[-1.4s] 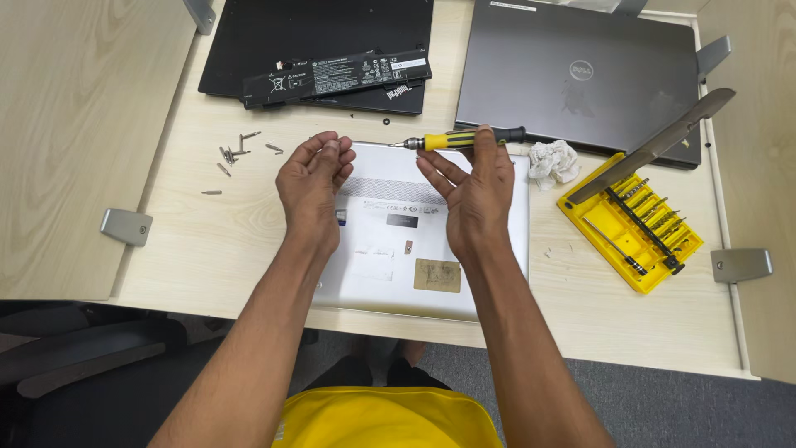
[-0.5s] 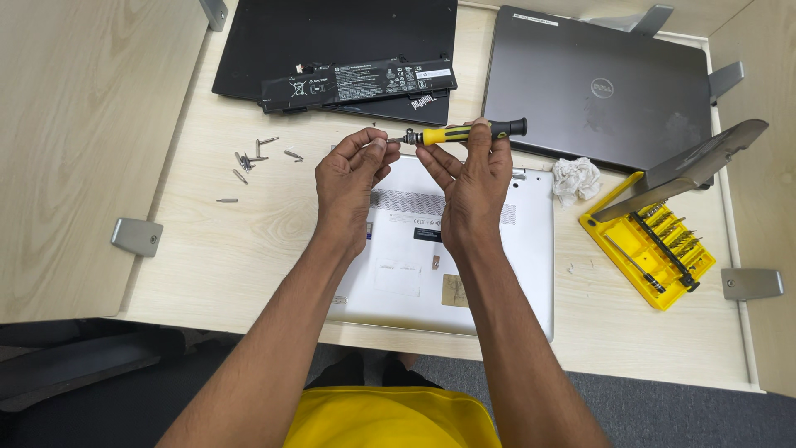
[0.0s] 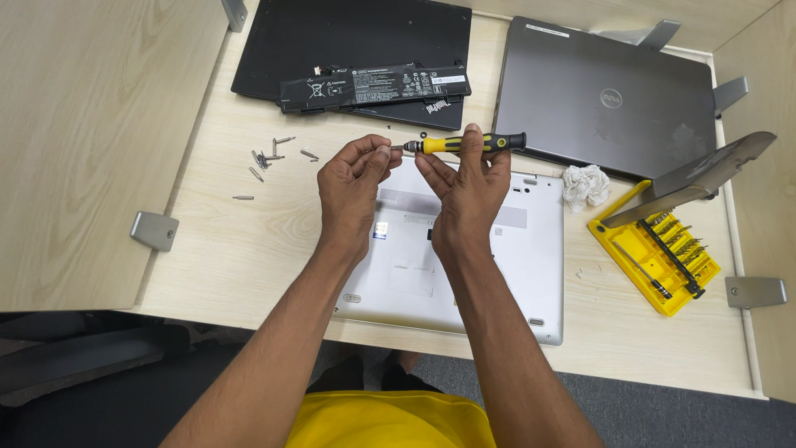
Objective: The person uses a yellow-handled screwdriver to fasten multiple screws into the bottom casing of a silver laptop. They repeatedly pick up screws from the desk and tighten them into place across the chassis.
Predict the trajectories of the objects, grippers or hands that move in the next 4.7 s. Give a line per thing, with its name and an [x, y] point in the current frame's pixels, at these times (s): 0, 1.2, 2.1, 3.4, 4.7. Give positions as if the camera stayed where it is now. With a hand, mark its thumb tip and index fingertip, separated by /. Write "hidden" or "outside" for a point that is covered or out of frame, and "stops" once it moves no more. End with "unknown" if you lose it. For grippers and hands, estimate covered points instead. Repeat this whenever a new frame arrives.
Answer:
yellow and black screwdriver: [458, 144] [419, 129] [429, 134] [441, 142] [443, 149]
tiny dark screw: [391, 148] [358, 138] [347, 142] hidden hidden
left hand: [386, 152]/[392, 146] [356, 146]/[361, 142] [342, 147]/[349, 145] [356, 150]/[359, 148] [362, 156]/[357, 154]
right hand: [475, 129]/[470, 142] [429, 114]/[430, 126] [438, 122]/[438, 132] [450, 129]/[447, 142] [452, 136]/[448, 148]

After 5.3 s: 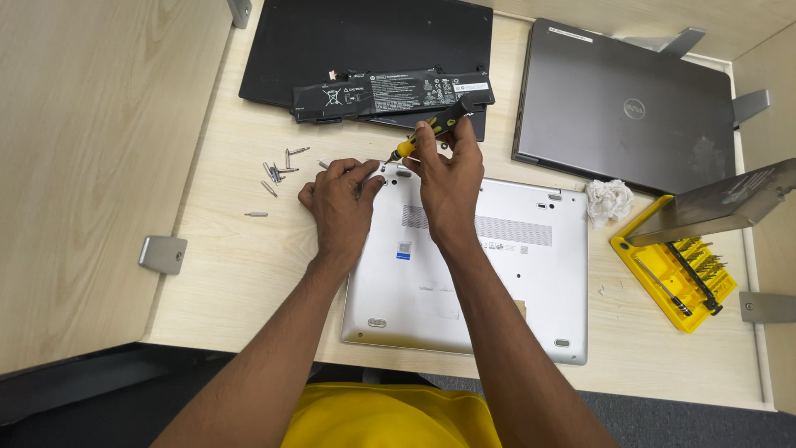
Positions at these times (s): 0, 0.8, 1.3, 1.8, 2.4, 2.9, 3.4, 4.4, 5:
yellow and black screwdriver: [423, 134] [418, 138] [404, 134] [400, 124] [401, 128] [397, 131] [391, 127] [400, 132] [397, 124]
left hand: [381, 182]/[375, 166] [381, 182]/[374, 168] [384, 181]/[375, 161] [385, 166]/[387, 149] [394, 156]/[395, 141] [378, 139]/[390, 131] [385, 153]/[388, 133] [390, 170]/[391, 148] [390, 160]/[389, 145]
right hand: [422, 124]/[423, 125] [418, 129]/[420, 131] [392, 132]/[406, 127] [380, 121]/[407, 89] [384, 128]/[401, 80] [390, 124]/[405, 108] [385, 120]/[395, 102] [382, 126]/[405, 118] [378, 116]/[404, 113]

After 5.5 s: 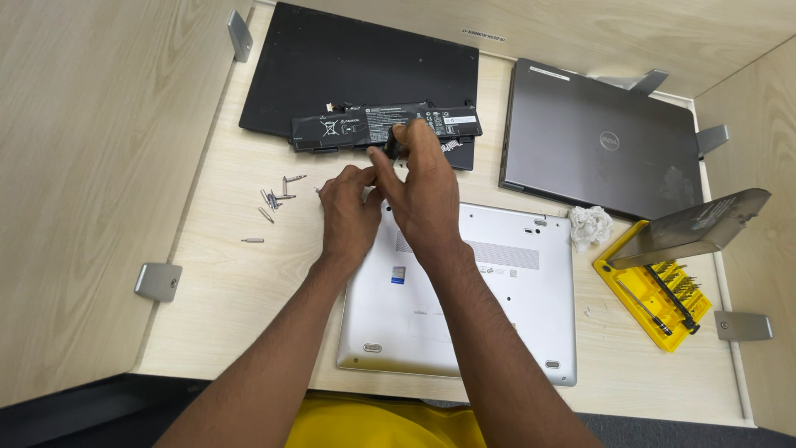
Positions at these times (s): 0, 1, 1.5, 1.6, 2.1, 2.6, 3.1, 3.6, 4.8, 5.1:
right hand: [373, 151]/[395, 143] [377, 149]/[394, 148] [374, 158]/[393, 144] [378, 154]/[393, 144] [382, 149]/[392, 141] [383, 146]/[392, 141] [378, 141]/[387, 137] [379, 142]/[396, 147] [376, 151]/[391, 154] [383, 156]/[373, 116]

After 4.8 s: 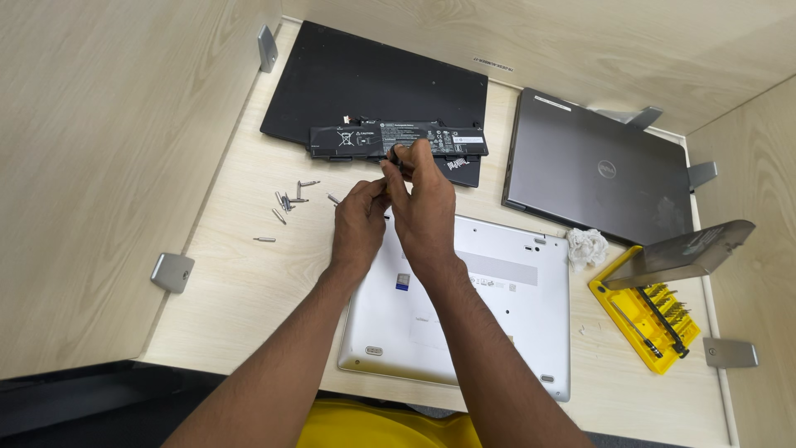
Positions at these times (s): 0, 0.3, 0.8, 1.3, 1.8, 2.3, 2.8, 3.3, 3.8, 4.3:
yellow and black screwdriver: [392, 172] [393, 176] [398, 179] [415, 173] [394, 169] [389, 170] [396, 167] [471, 189] [581, 290] [585, 310]
left hand: [386, 196]/[393, 185] [390, 194]/[397, 190] [395, 198]/[401, 189] [398, 199]/[406, 182] [378, 203]/[386, 180] [386, 199]/[381, 180] [383, 196]/[384, 177] [372, 191]/[376, 173] [372, 236]/[366, 226] [377, 243]/[369, 237]
right hand: [386, 162]/[399, 165] [392, 167]/[385, 129] [394, 168]/[401, 137] [415, 173]/[435, 133] [394, 172]/[399, 138] [392, 164]/[399, 146] [391, 157]/[402, 148] [497, 166]/[516, 162] [560, 282]/[587, 284] [565, 293]/[575, 300]

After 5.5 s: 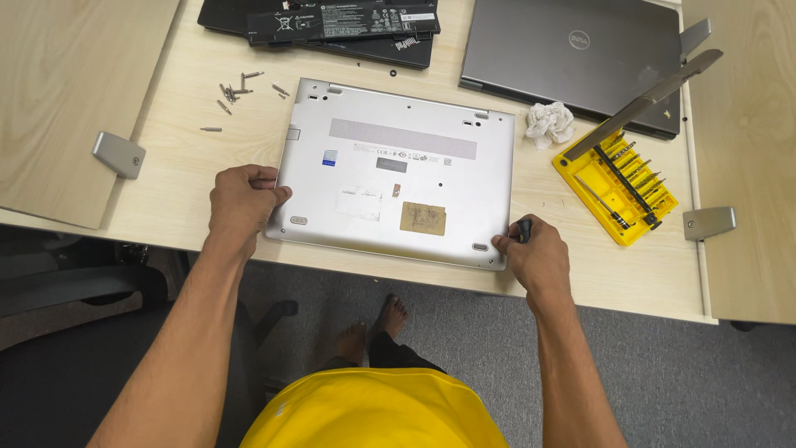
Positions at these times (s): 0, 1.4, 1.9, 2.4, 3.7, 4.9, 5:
yellow and black screwdriver: [524, 235] [448, 177] [441, 171] [437, 171] [483, 103] [569, 97] [580, 92]
tiny dark screw: hidden hidden [273, 86] hidden [418, 115] hidden hidden
left hand: [288, 196]/[276, 179] [292, 98]/[296, 92] [257, 78]/[261, 68] [273, 93]/[268, 95] [415, 118]/[419, 115] [504, 130]/[508, 127] [512, 130]/[514, 125]
right hand: [494, 243]/[507, 247] [425, 144]/[427, 159] [417, 139]/[418, 149] [415, 140]/[415, 149] [500, 92]/[490, 106] [574, 95]/[569, 87] [581, 91]/[576, 84]

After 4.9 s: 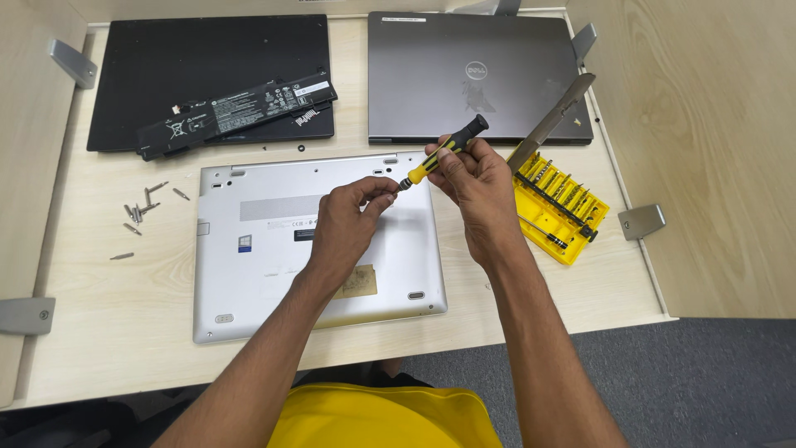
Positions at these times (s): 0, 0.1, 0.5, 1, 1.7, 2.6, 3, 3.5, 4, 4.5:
yellow and black screwdriver: [440, 154] [452, 145] [459, 127] [454, 123] [453, 118] [465, 119] [463, 120] [463, 117] [460, 118] [454, 121]
left hand: [391, 198]/[397, 190] [403, 192]/[406, 184] [420, 169]/[424, 161] [419, 163]/[422, 141] [426, 159]/[427, 132] [420, 153]/[416, 137] [421, 156]/[418, 141] [420, 161]/[415, 147] [412, 168]/[412, 150] [412, 169]/[412, 151]
right hand: [442, 152]/[439, 143] [450, 145]/[447, 136] [456, 130]/[454, 119] [450, 126]/[449, 115] [450, 122]/[449, 110] [464, 118]/[465, 109] [462, 119]/[464, 110] [462, 116]/[463, 107] [458, 116]/[460, 108] [453, 121]/[454, 112]

